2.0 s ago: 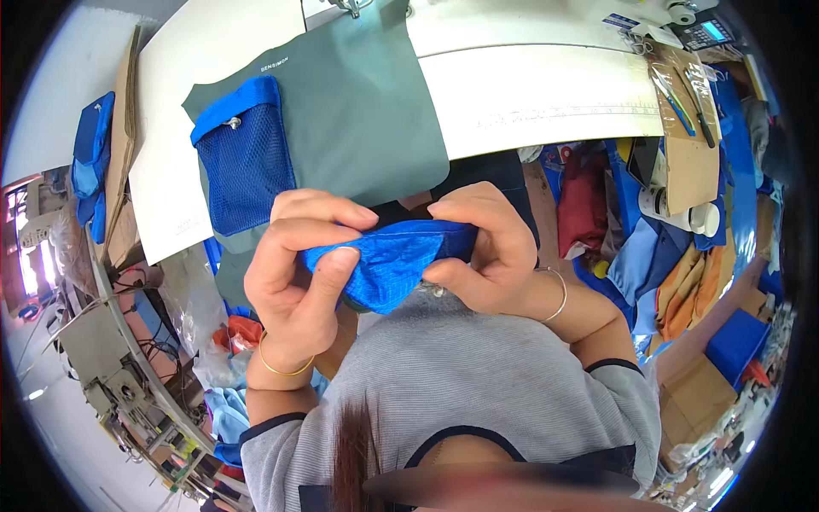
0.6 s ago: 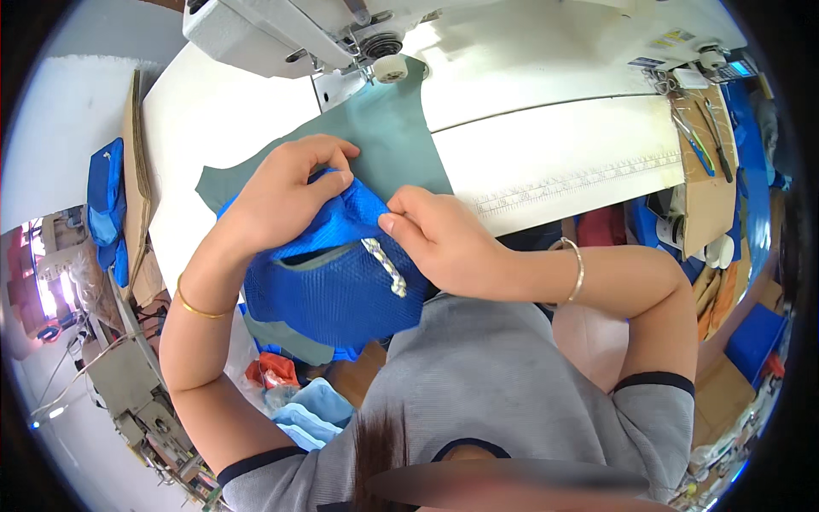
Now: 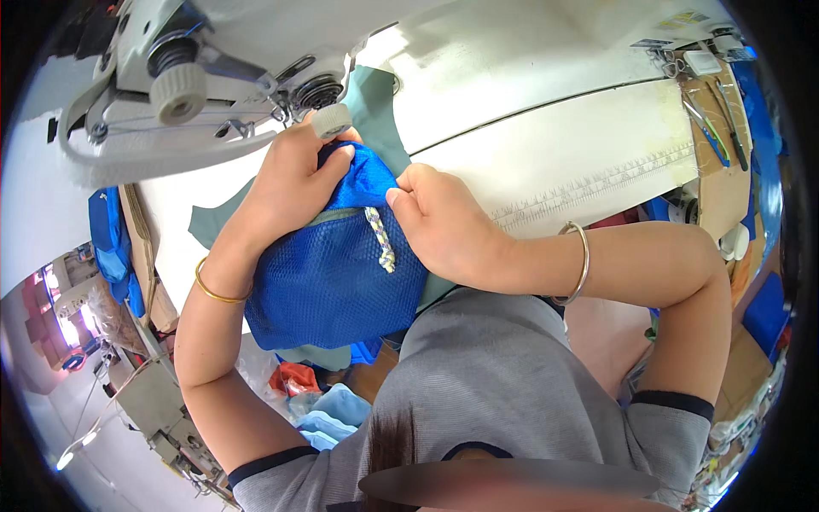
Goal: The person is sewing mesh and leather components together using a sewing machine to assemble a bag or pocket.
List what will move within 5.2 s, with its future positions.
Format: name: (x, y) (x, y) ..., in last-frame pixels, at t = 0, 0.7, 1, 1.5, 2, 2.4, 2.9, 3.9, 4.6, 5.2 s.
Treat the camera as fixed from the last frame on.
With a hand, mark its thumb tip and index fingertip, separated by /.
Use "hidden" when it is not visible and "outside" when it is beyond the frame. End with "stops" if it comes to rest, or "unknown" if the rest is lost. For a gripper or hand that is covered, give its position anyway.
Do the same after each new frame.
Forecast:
blue mesh pocket with white cord pull: (338, 262) (345, 263) (344, 267) (335, 244) (337, 240) (339, 238) (307, 212) (304, 213) (298, 200) (300, 201)
gray-green leather panel with attached mesh pocket: (335, 215) (335, 215) (335, 215) (335, 215) (335, 215) (315, 234) (268, 230) (276, 218) (260, 223) (266, 224)
left hand: (349, 150)/(348, 144) (360, 142)/(348, 135) (348, 155)/(343, 145) (362, 191)/(371, 153) (365, 195)/(377, 156) (375, 200)/(381, 154) (349, 174)/(350, 130) (347, 169)/(354, 133) (345, 152)/(344, 121) (340, 150)/(339, 118)
right hand: (385, 194)/(404, 203) (377, 190)/(398, 215) (374, 187)/(395, 214) (370, 188)/(389, 213) (372, 189)/(391, 210) (410, 159)/(408, 144) (387, 132)/(370, 102) (369, 169)/(383, 180) (391, 102)/(404, 95) (378, 102)/(388, 92)

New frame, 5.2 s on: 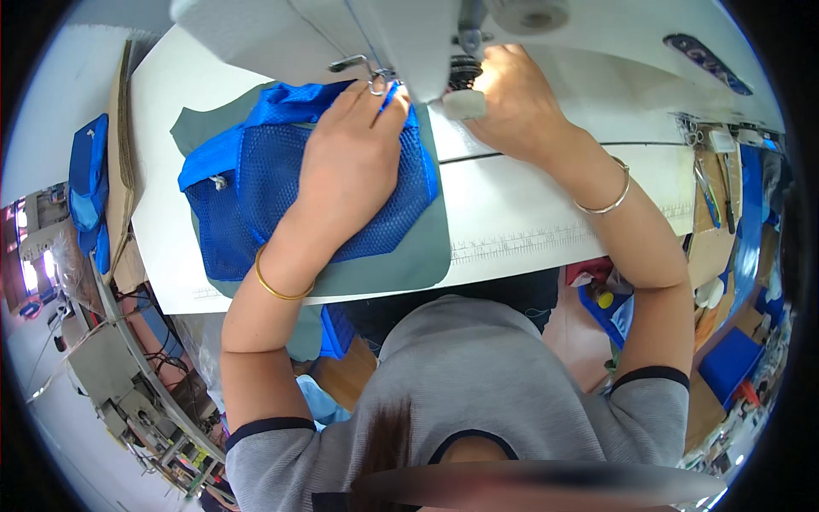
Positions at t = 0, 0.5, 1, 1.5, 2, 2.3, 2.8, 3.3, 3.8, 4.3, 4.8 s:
left hand: (388, 134)/(397, 101) (381, 137)/(390, 110) (400, 133)/(408, 105) (402, 137)/(409, 107) (394, 143)/(408, 112) (397, 143)/(409, 112) (405, 142)/(409, 115) (405, 143)/(411, 112) (406, 137)/(412, 106) (403, 134)/(407, 107) (395, 132)/(406, 114)
right hand: (441, 97)/(451, 90) (403, 135)/(418, 149) (431, 129)/(447, 124) (441, 141)/(440, 118) (445, 151)/(432, 121) (447, 150)/(432, 120) (446, 144)/(444, 124) (447, 140)/(452, 124) (448, 128)/(451, 113) (449, 133)/(456, 126) (412, 168)/(452, 172)

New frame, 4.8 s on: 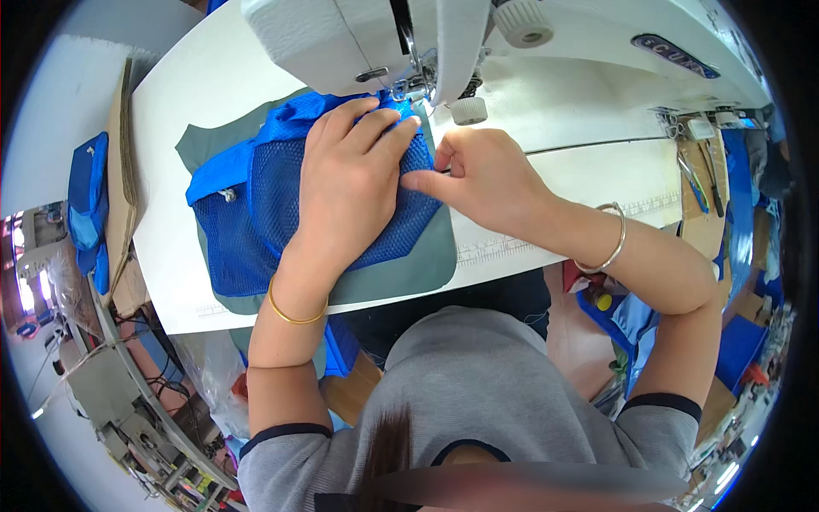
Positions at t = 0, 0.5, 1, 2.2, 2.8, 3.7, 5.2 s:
blue mesh pocket with white cord pull: (335, 183) (333, 182) (326, 180) (328, 164) (319, 136) (315, 170) (346, 189)
gray-green leather panel with attached mesh pocket: (317, 200) (315, 202) (312, 199) (318, 190) (335, 203) stops
left hand: (394, 146)/(404, 129) (394, 166)/(408, 142) (394, 172)/(410, 142) (399, 219)/(405, 180) (344, 169)/(383, 151) (352, 208)/(365, 190) (410, 257)/(418, 236)
right hand: (411, 180)/(448, 182) (408, 171)/(431, 184) (425, 226)/(440, 204) (450, 197)/(441, 156) (461, 178)/(438, 152) (403, 200)/(385, 175) (463, 262)/(452, 238)

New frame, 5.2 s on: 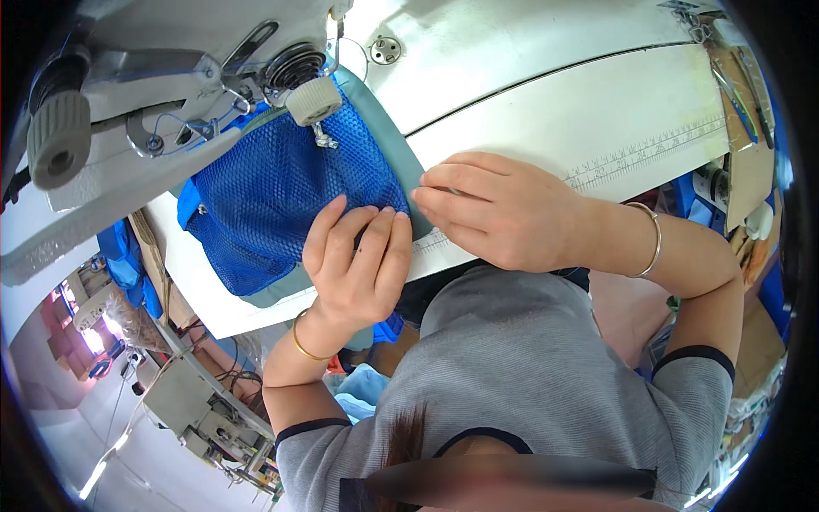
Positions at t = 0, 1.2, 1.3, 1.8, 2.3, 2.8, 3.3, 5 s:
blue mesh pocket with white cord pull: (307, 186) (294, 183) (290, 176) (287, 159) (263, 134) (274, 132) (271, 192) (270, 136)
gray-green leather panel with attached mesh pocket: (297, 202) (285, 198) (284, 190) (276, 176) (266, 164) (263, 164) (260, 213) (260, 164)
left hand: (397, 237)/(398, 214) (388, 160)/(362, 116) (390, 159)/(363, 116) (385, 142)/(354, 100) (357, 116)/(334, 98) (374, 170)/(360, 137) (364, 164)/(364, 141) (375, 175)/(368, 147)
right hand: (458, 233)/(439, 208) (462, 217)/(419, 195) (465, 216)/(419, 196) (456, 186)/(413, 165) (434, 163)/(389, 139) (422, 154)/(378, 127) (418, 152)/(398, 125) (423, 145)/(398, 125)

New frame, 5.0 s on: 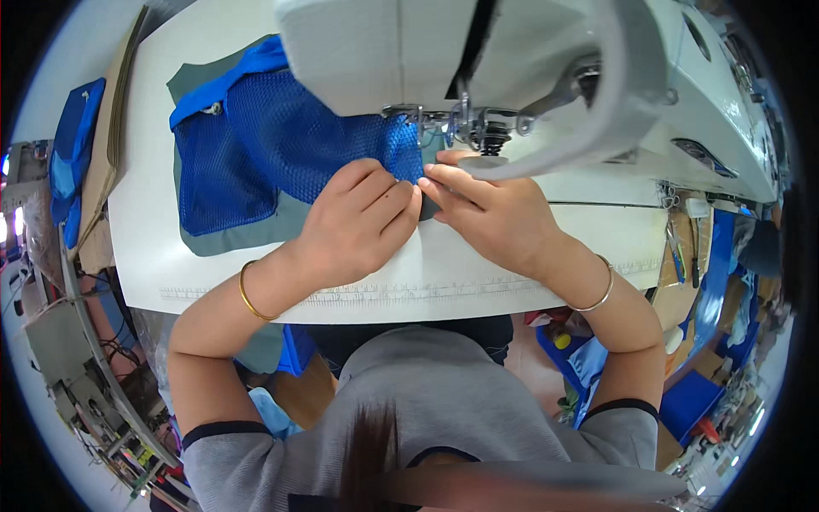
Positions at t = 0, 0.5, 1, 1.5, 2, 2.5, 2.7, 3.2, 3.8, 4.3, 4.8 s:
blue mesh pocket with white cord pull: (320, 134) (313, 91) (292, 115) (290, 129) (289, 144) (291, 93) (303, 82) (311, 78) (306, 73) (335, 124) (343, 211)
gray-green leather panel with attached mesh pocket: (294, 154) (289, 125) (273, 136) (254, 179) (261, 161) (277, 125) (275, 119) (273, 120) (274, 114) (269, 142) (306, 243)
left hand: (395, 219)/(409, 194) (396, 183)/(407, 164) (402, 161)/(401, 143) (391, 167)/(399, 151) (385, 166)/(404, 154) (396, 164)/(401, 146) (396, 158)/(402, 142) (396, 153)/(401, 139) (389, 147)/(398, 135) (351, 105)/(358, 71) (324, 141)/(306, 111)
right hand: (440, 212)/(432, 187) (440, 183)/(421, 153) (435, 182)/(446, 172) (433, 182)/(439, 172) (431, 183)/(440, 171) (435, 177)/(440, 157) (435, 169)/(434, 148) (438, 166)/(439, 146) (435, 167)/(438, 145) (441, 174)/(431, 150) (417, 270)/(408, 257)

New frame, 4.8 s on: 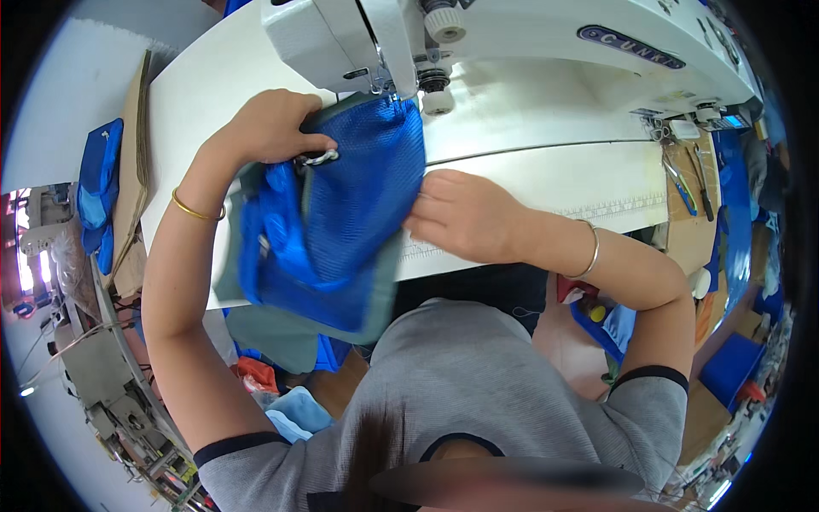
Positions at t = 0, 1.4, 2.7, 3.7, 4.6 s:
blue mesh pocket with white cord pull: (348, 192) (348, 205) (344, 216) (320, 193) (320, 194)
gray-green leather panel with attached mesh pocket: (320, 224) (356, 231) (354, 241) (324, 224) (329, 226)
left hand: (325, 138)/(306, 116) (371, 120)/(369, 107) (382, 162)/(393, 122) (367, 157)/(388, 120) (373, 162)/(391, 121)
right hand: (420, 232)/(410, 222) (386, 149)/(408, 171) (393, 163)/(407, 187) (376, 169)/(403, 192) (409, 226)/(401, 187)

